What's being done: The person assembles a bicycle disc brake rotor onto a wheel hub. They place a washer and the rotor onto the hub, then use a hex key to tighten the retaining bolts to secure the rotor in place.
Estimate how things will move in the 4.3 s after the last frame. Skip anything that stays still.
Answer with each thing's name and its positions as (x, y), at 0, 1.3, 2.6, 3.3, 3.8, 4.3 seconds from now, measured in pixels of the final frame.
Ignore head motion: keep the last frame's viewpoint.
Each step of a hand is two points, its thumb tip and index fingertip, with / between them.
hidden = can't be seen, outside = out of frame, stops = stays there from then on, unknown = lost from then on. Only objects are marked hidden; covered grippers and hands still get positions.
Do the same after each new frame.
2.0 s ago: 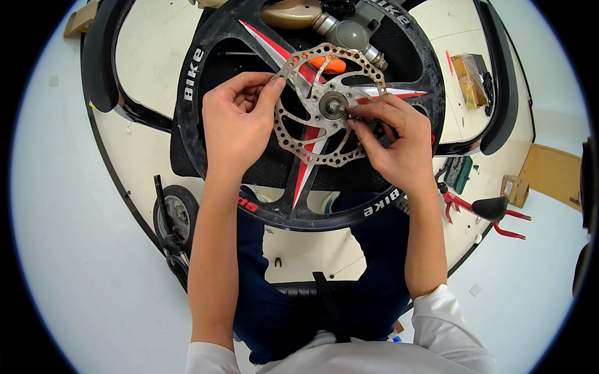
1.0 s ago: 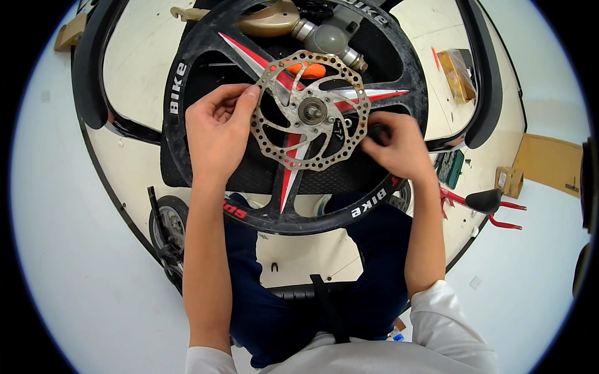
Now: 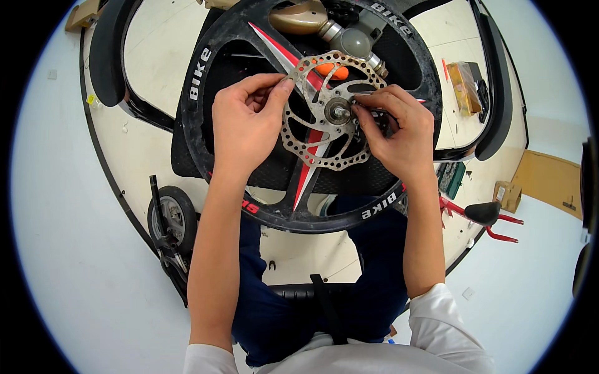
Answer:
right hand: (361, 110)/(361, 99) (368, 146)/(370, 137) (349, 102)/(348, 90) (341, 98)/(346, 88) (339, 101)/(347, 86) (348, 100)/(342, 89)

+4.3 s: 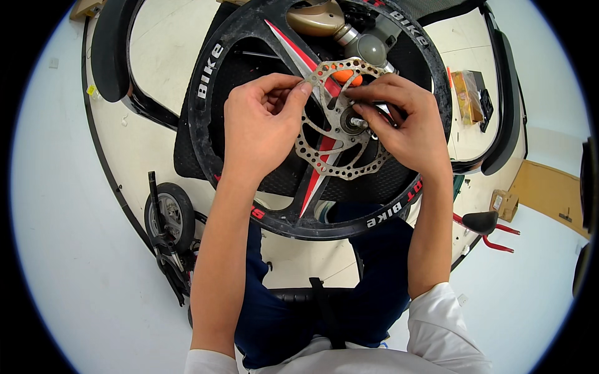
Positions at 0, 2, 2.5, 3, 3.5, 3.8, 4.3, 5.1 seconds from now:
small steel rotor bolt: hidden hidden hidden hidden (365, 146) (353, 141) stops
left hand: (306, 86)/(304, 88) (306, 86)/(305, 86) (302, 89)/(300, 89) (295, 78)/(295, 84) (304, 80)/(300, 86) (300, 79)/(298, 84) (304, 90)/(301, 89) (318, 128)/(314, 126)
right hand: (363, 108)/(358, 96) (357, 108)/(360, 92) (412, 112)/(416, 115) (381, 152)/(383, 140) (367, 150)/(374, 139) (358, 149)/(367, 139) (347, 140)/(362, 137) (355, 149)/(357, 137)

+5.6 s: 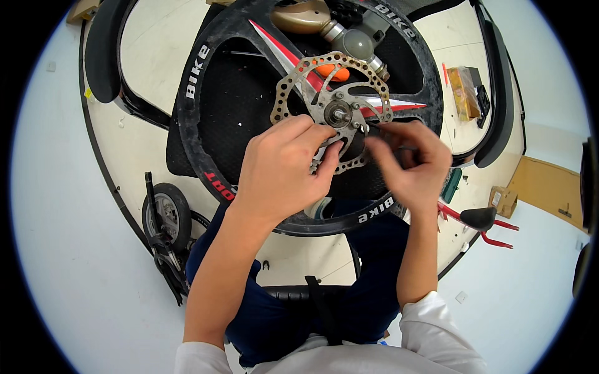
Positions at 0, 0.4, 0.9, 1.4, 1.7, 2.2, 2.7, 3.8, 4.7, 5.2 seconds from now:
silver perforated brake rotor: (333, 114) (342, 115) (345, 116) (340, 117) (340, 117) (340, 117) (340, 117) (340, 117) (346, 114) (340, 114)
left hand: (334, 148)/(328, 139) (328, 153)/(331, 141) (328, 153)/(332, 145) (328, 156)/(328, 148) (266, 192)/(268, 182) (151, 284)/(153, 282) (218, 258)/(221, 258) (164, 279)/(162, 276) (304, 102)/(313, 92) (303, 118)/(321, 106)
right hand: (374, 139)/(382, 127) (368, 160)/(377, 153) (372, 146)/(376, 143) (373, 136)/(374, 132) (376, 134)/(375, 127) (425, 124)/(426, 118) (443, 111)/(446, 114) (414, 156)/(413, 164) (358, 133)/(360, 128) (360, 145)/(359, 132)

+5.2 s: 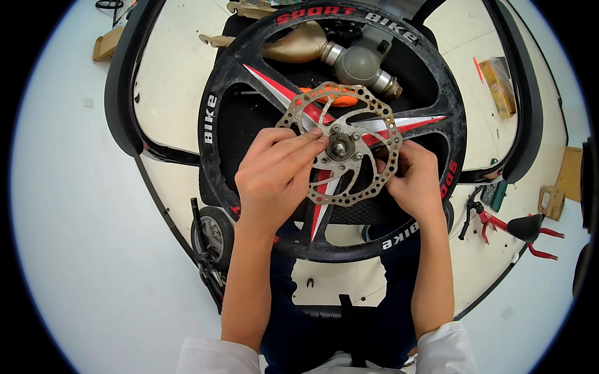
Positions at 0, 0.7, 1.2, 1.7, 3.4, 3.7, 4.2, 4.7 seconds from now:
right hand: (381, 167)/(380, 153) (356, 176)/(359, 165) (345, 170)/(350, 162) (343, 175)/(347, 160) (347, 175)/(348, 162) stops

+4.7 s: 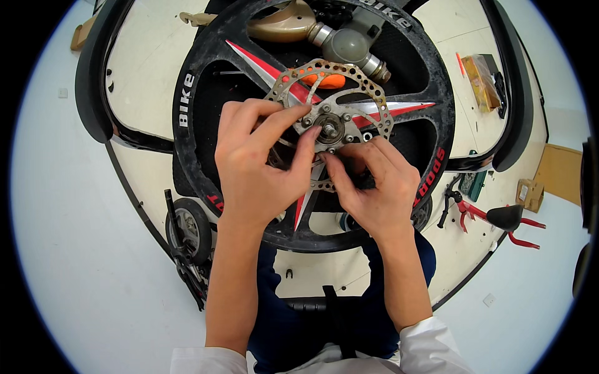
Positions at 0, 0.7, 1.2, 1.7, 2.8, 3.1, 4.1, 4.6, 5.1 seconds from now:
left hand: (303, 130)/(305, 115) (294, 131)/(300, 115) (304, 128)/(301, 112) (301, 131)/(307, 116) (297, 153)/(303, 139) (297, 152)/(304, 139) (307, 150)/(306, 139) stops
right hand: (336, 161)/(340, 147) (403, 131)/(409, 133) (354, 139)/(355, 128) (387, 145)/(387, 141) (394, 158)/(384, 141) (386, 161)/(378, 144) (392, 163)/(384, 148) (391, 163)/(383, 148) (405, 155)/(396, 140)

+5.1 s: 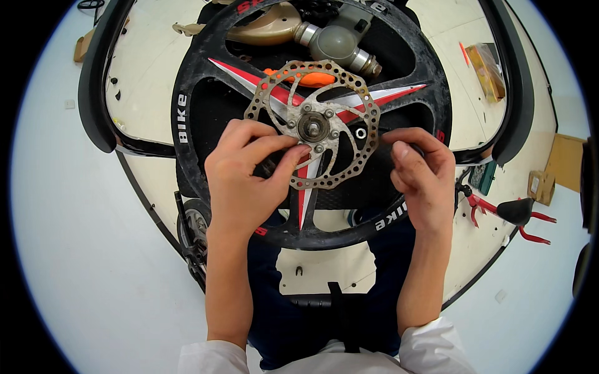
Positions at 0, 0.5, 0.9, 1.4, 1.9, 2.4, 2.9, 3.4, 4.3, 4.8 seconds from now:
black L-shaped hex key: hidden hidden hidden hidden (418, 148) (425, 110) (366, 94) (359, 92) (363, 77) (356, 82)
left hand: (296, 151)/(292, 138) (289, 151)/(296, 137) (298, 154)/(298, 139) (301, 156)/(300, 141) (299, 156)/(296, 143) (304, 152)/(297, 135) (294, 150)/(299, 135) (308, 113)/(311, 98) (295, 115)/(300, 101) (295, 119)/(297, 106)
right hand: (395, 150)/(386, 135) (408, 145)/(390, 111) (400, 157)/(385, 118) (413, 129)/(413, 92) (403, 148)/(409, 138) (397, 114)/(399, 101) (342, 105)/(343, 93) (328, 106)/(328, 86) (345, 95)/(336, 74) (343, 96)/(337, 78)

